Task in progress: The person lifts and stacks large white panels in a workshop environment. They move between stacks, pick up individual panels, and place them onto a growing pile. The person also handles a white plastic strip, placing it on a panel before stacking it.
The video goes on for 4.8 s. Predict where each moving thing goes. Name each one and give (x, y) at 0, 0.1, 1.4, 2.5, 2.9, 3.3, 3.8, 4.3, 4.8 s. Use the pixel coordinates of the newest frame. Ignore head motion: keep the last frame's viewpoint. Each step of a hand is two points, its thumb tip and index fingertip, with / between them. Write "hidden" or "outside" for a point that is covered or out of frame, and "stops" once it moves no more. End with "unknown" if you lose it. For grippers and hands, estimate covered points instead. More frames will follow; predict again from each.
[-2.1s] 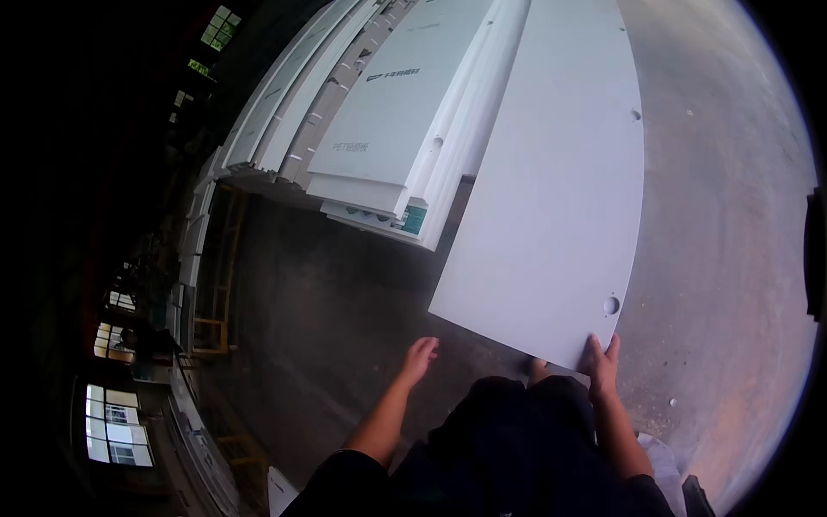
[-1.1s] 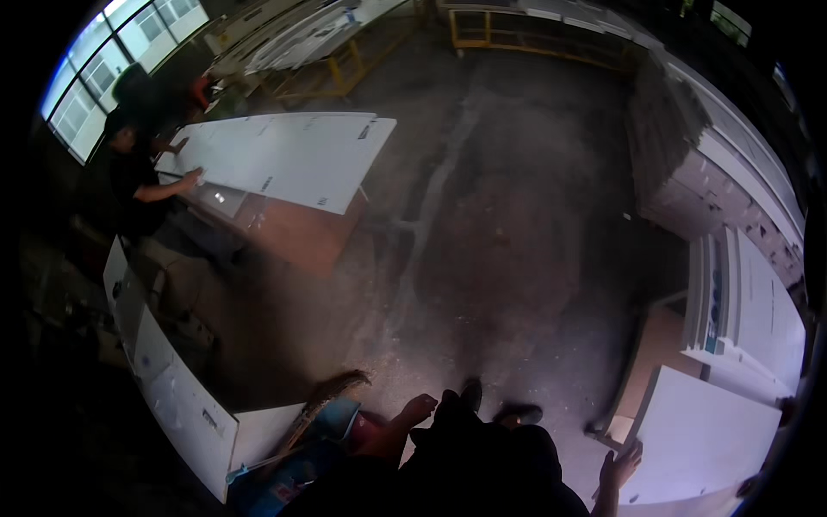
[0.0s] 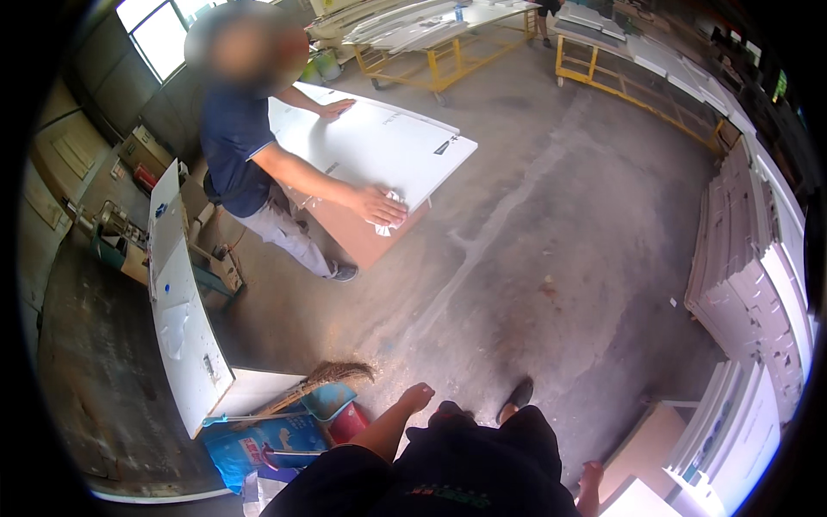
left hand: (433, 394)/(429, 395) (441, 390)/(437, 391) (520, 191)/(510, 194) (471, 171)/(458, 186) (454, 173)/(454, 185) (447, 184)/(452, 194) (445, 188)/(448, 196) (455, 176)/(453, 187) (476, 225)/(477, 239)
right hand: (582, 467)/(583, 466) (580, 465)/(581, 464) (642, 279)/(640, 285) (623, 171)/(623, 177) (615, 175)/(615, 181) (615, 183)/(615, 186) (616, 179)/(616, 184) (615, 167)/(616, 173) (610, 170)/(610, 175)

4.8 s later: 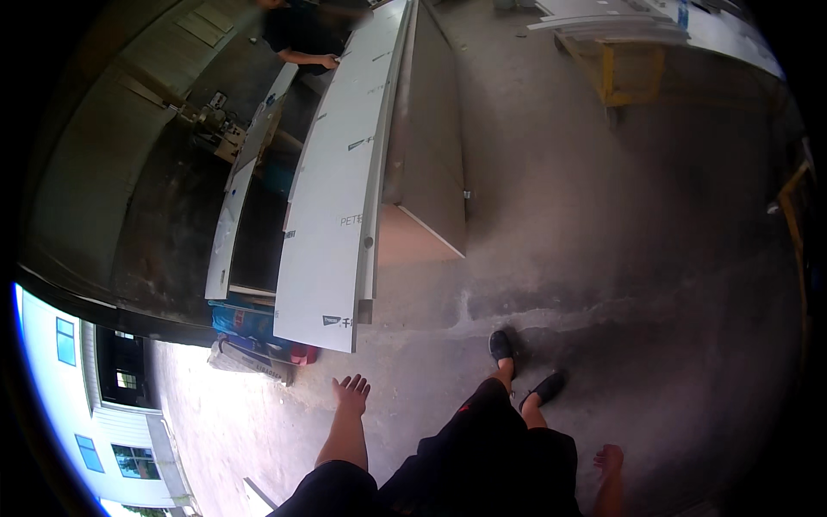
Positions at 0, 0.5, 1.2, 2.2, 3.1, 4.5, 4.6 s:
long white panel with printed film and hinge holes: (349, 136) (347, 131) (333, 131) (351, 94) (360, 88) (417, 162) (418, 162)
left hand: (333, 377)/(349, 376) (320, 340)/(339, 337) (332, 348)/(349, 341) (361, 389)/(369, 392) (406, 201)/(405, 190) (405, 96)/(412, 98) (405, 95)/(412, 97)
right hand: (607, 445)/(605, 445) (597, 373)/(597, 370) (448, 233)/(450, 237) (400, 130)/(403, 134) (411, 127)/(413, 136) (347, 80)/(347, 80) (347, 80)/(347, 79)

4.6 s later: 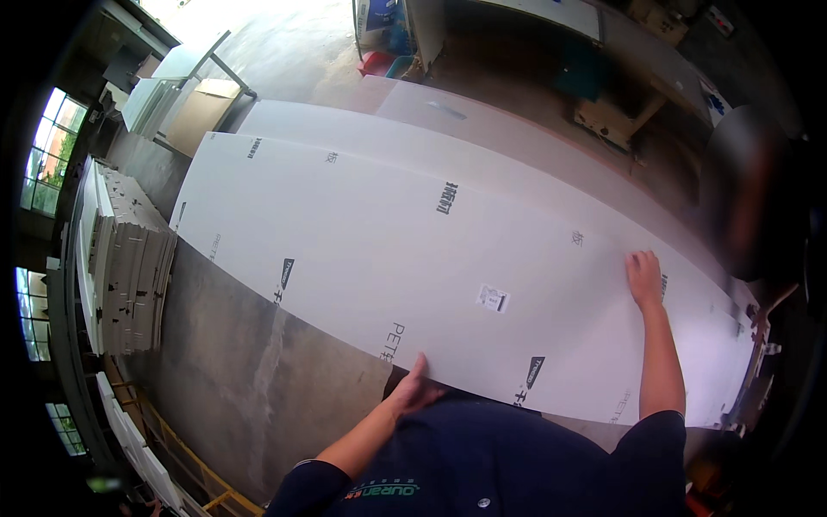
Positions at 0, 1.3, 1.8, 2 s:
long white panel with printed film and hinge holes: (459, 280) (466, 293) (461, 268) (439, 260)
left hand: (422, 352)/(449, 352) (417, 360)/(434, 364) (420, 352)/(447, 344) (407, 350)/(438, 341)
right hand: (629, 260)/(634, 260) (633, 257)/(640, 268) (649, 245)/(654, 247) (657, 239)/(663, 235)

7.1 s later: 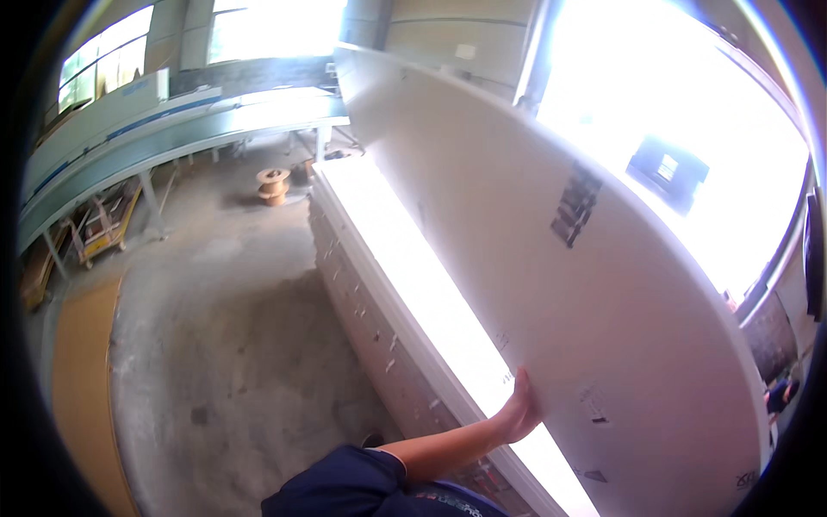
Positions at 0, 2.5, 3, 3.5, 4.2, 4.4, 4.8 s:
long white panel with printed film and hinge holes: (556, 278) (486, 276) (477, 277) (488, 250) (490, 255) (485, 251) (608, 343)
left hand: (515, 368)/(559, 369) (489, 319)/(518, 308) (493, 312)/(508, 310) (522, 308)/(523, 304) (482, 274)/(501, 311) (474, 252)/(504, 287) (442, 179)/(476, 202)

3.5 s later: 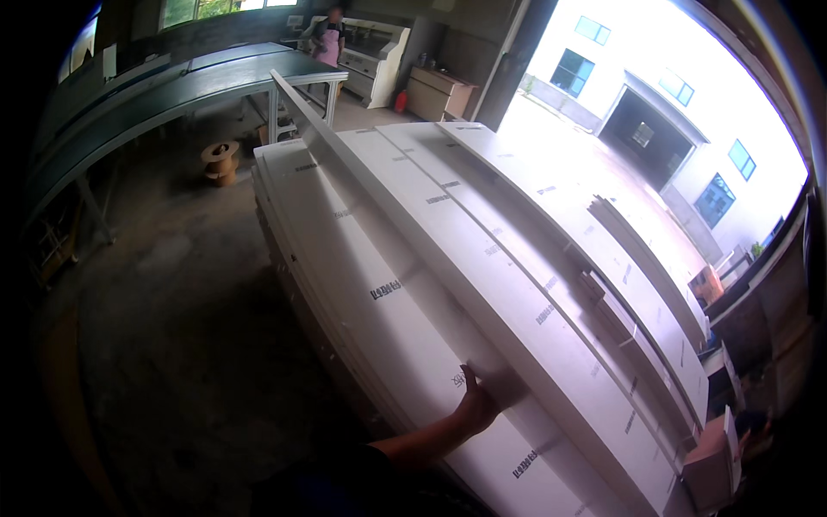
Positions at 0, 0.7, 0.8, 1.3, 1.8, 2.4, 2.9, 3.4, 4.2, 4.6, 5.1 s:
long white panel with printed film and hinge holes: (478, 317) (472, 323) (460, 327) (493, 463) (505, 459) (460, 477) (429, 459) (437, 429) (449, 373) (448, 354) (457, 359)
left hand: (516, 384)/(516, 373) (467, 346)/(487, 377) (461, 334)/(497, 367) (420, 285)/(478, 310) (351, 292)/(366, 297) (323, 444)/(340, 411) (309, 400)/(331, 403) (335, 380)/(354, 381) (389, 363)/(373, 380) (355, 342)/(341, 345) (373, 329)/(332, 317)

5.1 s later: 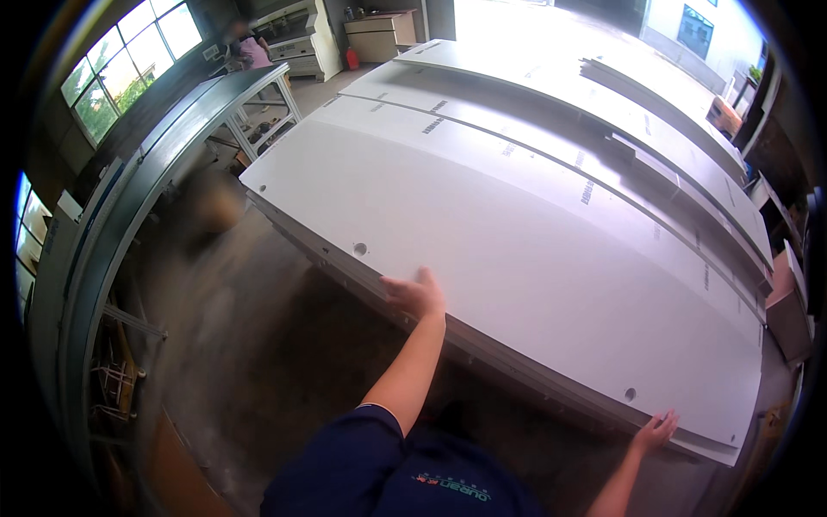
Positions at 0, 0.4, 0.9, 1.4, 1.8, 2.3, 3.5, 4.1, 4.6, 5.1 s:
long white panel with printed film and hinge holes: (517, 265) (512, 239) (521, 227) (538, 230) (484, 213) (484, 213) (469, 257) (492, 265) (487, 265) (485, 263)
left hand: (423, 272)/(380, 280) (428, 263)/(384, 275) (431, 257)/(390, 266) (344, 477)/(342, 482) (291, 351)/(293, 353) (243, 218)/(240, 214) (255, 188)/(261, 172) (262, 186)/(266, 185) (258, 191)/(263, 179) (257, 186)/(263, 174)
right hand: (661, 415)/(673, 411) (665, 410)/(678, 408) (666, 402)/(677, 399) (666, 406)/(678, 404) (548, 301)/(564, 291) (406, 162)/(421, 152) (396, 142)/(405, 148) (394, 140)/(403, 146) stops

